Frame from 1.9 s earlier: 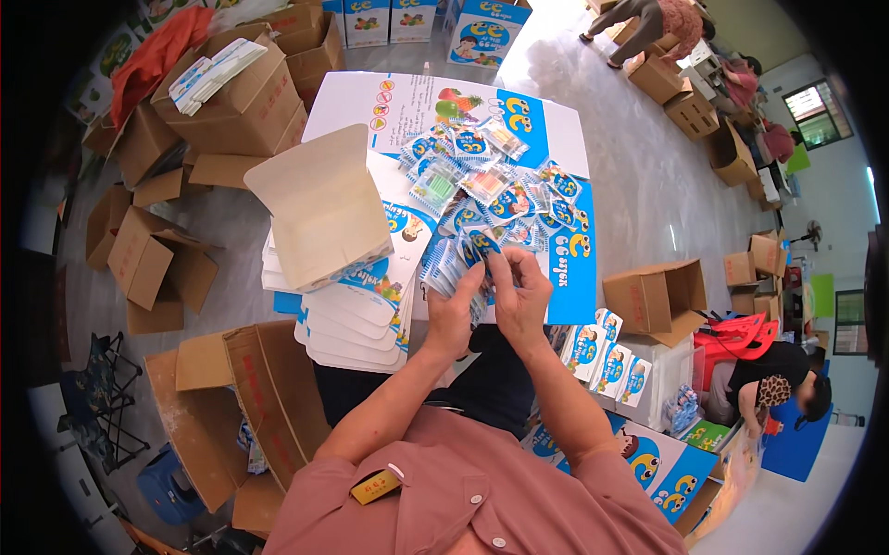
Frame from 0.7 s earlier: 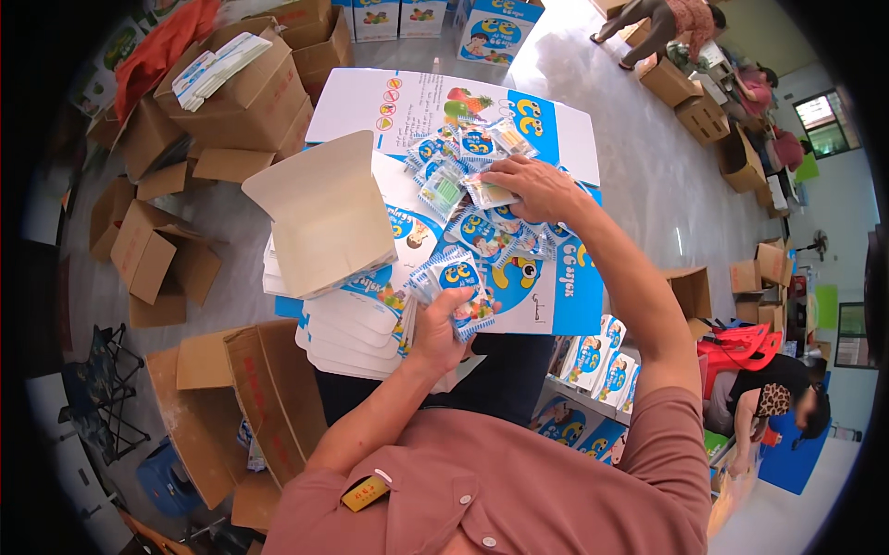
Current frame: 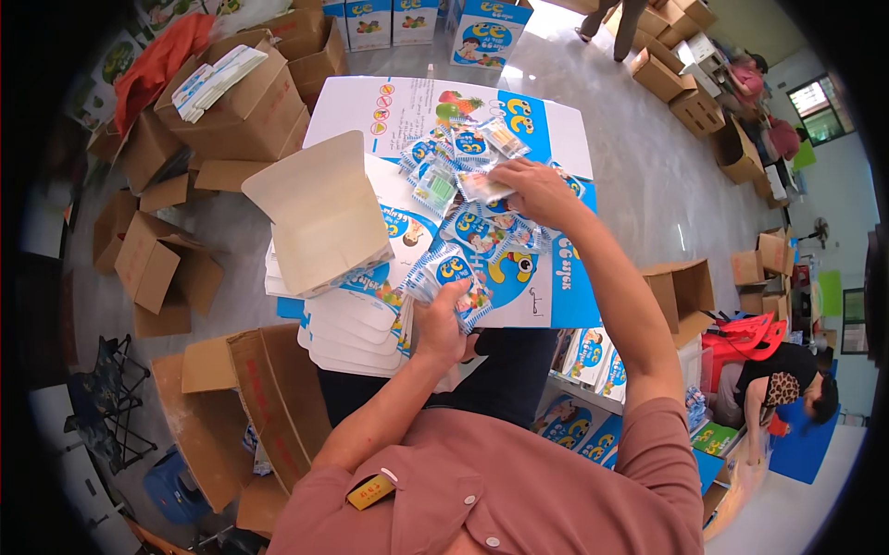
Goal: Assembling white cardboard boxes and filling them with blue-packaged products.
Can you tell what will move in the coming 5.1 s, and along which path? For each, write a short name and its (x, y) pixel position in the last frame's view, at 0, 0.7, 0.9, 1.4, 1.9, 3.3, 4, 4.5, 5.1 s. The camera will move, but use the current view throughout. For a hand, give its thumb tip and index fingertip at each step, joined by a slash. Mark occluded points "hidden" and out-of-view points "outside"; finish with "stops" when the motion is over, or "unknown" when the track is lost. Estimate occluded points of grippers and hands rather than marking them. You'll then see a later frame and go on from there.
bunch of blue candy packets: (447, 280) (450, 264) (463, 276) (461, 289) (459, 286) (481, 283) (462, 290) (460, 286) (472, 267)
left hand: (465, 282)/(460, 263) (465, 262)/(456, 245) (479, 276)/(471, 258) (473, 289)/(480, 275) (475, 289)/(480, 277) (471, 290)/(492, 269) (482, 303)/(473, 278) (462, 298)/(464, 268) (496, 293)/(488, 267)
right hand: (510, 190)/(493, 170) (519, 215)/(511, 214) (491, 289)/(491, 269) (529, 228)/(527, 204) (556, 191)/(567, 178) (504, 287)/(501, 264) (485, 328)/(483, 272) (504, 209)/(487, 184) (511, 261)/(496, 247)

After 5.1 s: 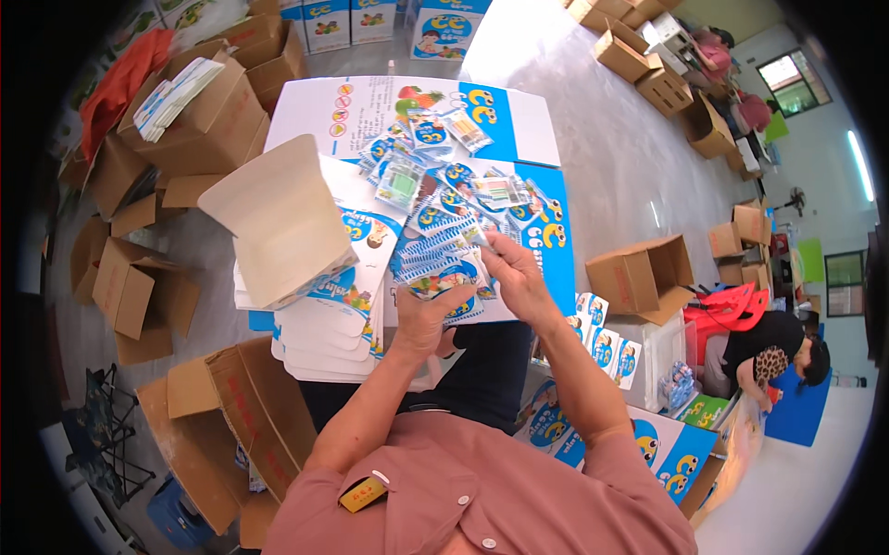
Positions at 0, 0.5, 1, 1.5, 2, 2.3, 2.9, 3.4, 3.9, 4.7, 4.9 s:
bunch of blue candy packets: (442, 264) (445, 278) (465, 265) (500, 270) (495, 280) (498, 277) (510, 285) (287, 214) (297, 231) (309, 235) (317, 243)
left hand: (468, 288)/(458, 262) (460, 289)/(449, 258) (495, 295)/(474, 258) (511, 304)/(483, 245) (502, 319)/(477, 241) (507, 314)/(480, 244) (518, 317)/(484, 258) (302, 235)/(261, 197) (324, 239)/(298, 204) (318, 236)/(299, 214) (325, 228)/(316, 212)
right hand: (481, 254)/(465, 241) (520, 202)/(506, 177) (525, 211)/(521, 198) (536, 244)/(520, 233) (528, 242)/(503, 244) (526, 250)/(517, 246) (550, 243)/(529, 238) (330, 214)/(343, 199) (326, 226)/(340, 217) (336, 222)/(346, 228) (329, 220)/(341, 223)

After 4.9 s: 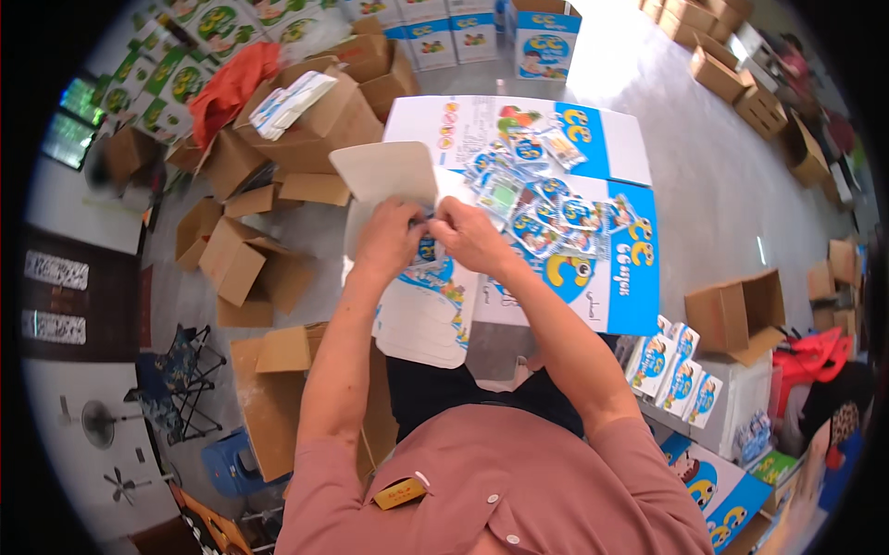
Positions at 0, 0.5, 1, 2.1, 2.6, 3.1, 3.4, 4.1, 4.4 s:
bunch of blue candy packets: (421, 241) (400, 234) stops
bunch of blue candy packets: hidden (536, 230) (534, 230) (534, 287) (513, 285) (516, 275) (516, 289) (509, 300) (510, 297)
left hand: (428, 229)/(422, 214) (431, 240)/(424, 221) (546, 236)/(541, 256) (534, 285)/(535, 276) (514, 284)/(516, 273) (516, 266)/(525, 255) (522, 277)/(527, 265) (521, 289)/(522, 280) (511, 282)/(519, 272)
right hand: (432, 222)/(443, 226) (563, 214)/(575, 190) (584, 229)/(578, 208) (566, 285)/(567, 279) (554, 215)/(581, 210) (565, 226)/(574, 222) (541, 316)/(537, 266) (592, 229)/(593, 212) (576, 251)/(571, 222)

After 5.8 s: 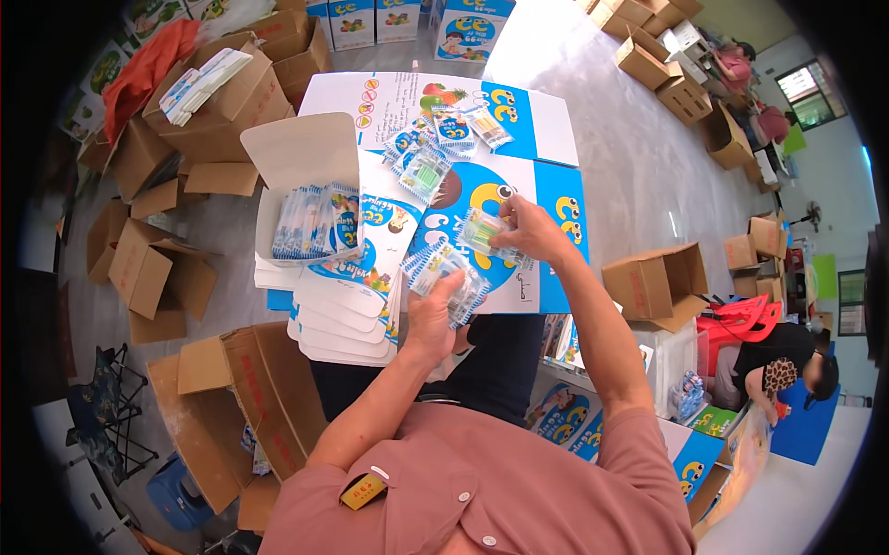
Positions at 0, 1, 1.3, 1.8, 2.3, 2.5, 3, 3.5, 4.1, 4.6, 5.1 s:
bunch of blue candy packets: (446, 280) (486, 260) (497, 271) (495, 262) (496, 259) (488, 258) (496, 263) stops
clear packet with green candy: (425, 173) (425, 173) (425, 173) (425, 173) (425, 173) (425, 173) (425, 173) (446, 186) (421, 148) (427, 149) (477, 105)
left hand: (460, 273)/(458, 258) (498, 276)/(466, 220) (502, 284)/(489, 248) (503, 280)/(488, 248) (505, 279)/(490, 245) (503, 269)/(491, 239) (492, 286)/(490, 251) stops
right hand: (491, 243)/(504, 220) (517, 127)/(524, 126) (475, 127)/(500, 121) (446, 128)/(468, 116) (506, 122)/(504, 114) (513, 193)/(500, 181) (466, 176)/(443, 144) (467, 192)/(453, 175) (439, 150)/(414, 138) (445, 165)/(423, 143) (473, 112)/(473, 106)

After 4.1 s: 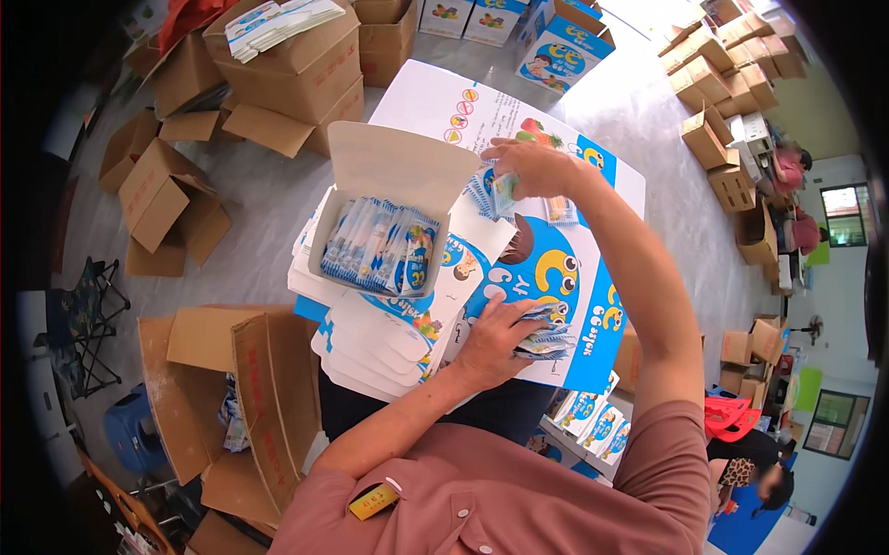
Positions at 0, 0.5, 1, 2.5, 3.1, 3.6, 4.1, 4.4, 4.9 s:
bunch of blue candy packets: (545, 332) (544, 332) (544, 331) (559, 306) (553, 296) (550, 297) (527, 294) (395, 212) (404, 215)
clear packet with green candy: (503, 187) (511, 193) (580, 171) hidden hidden hidden hidden hidden hidden
left hand: (527, 360)/(543, 326) (527, 359)/(541, 324) (529, 355)/(544, 323) (547, 341)/(536, 254) (544, 340)/(530, 250) (542, 326)/(535, 261) (537, 341)/(495, 237) (383, 233)/(327, 162) (399, 217)/(343, 166)
right hand: (517, 193)/(495, 171) (519, 212)/(504, 180) (570, 172)/(568, 163) (599, 279)/(567, 238) (576, 284)/(568, 245) (589, 289)/(560, 257) (614, 285)/(550, 243) (448, 238)/(475, 202) (422, 237)/(436, 207)

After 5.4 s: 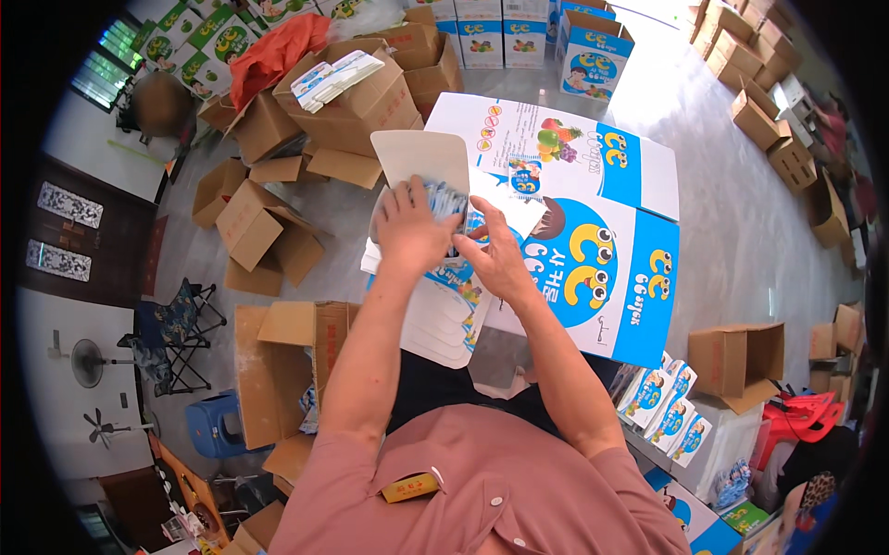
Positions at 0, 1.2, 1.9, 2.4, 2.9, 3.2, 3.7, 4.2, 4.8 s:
white cardboard box with printed lid: (424, 205) (433, 207) (441, 231) (437, 233) (431, 244) (440, 246) stops
bunch of blue candy packets: (439, 205) (406, 219) (406, 219) hidden hidden hidden hidden hidden hidden
left hand: (456, 220)/(417, 178) (404, 203)/(414, 190) (412, 218)/(417, 200) (420, 234)/(416, 233) (410, 253)/(417, 253) (430, 286)/(434, 258) (437, 289)/(447, 276) (440, 290)/(445, 269) (434, 291)/(445, 264)
right hand: (458, 237)/(473, 201) (489, 204)/(491, 194) (499, 206)/(488, 197) (477, 243)/(461, 229) (481, 309)/(447, 272) (477, 301)/(444, 277) (478, 307)/(453, 283) (476, 286)/(457, 269) (478, 291)/(458, 272)

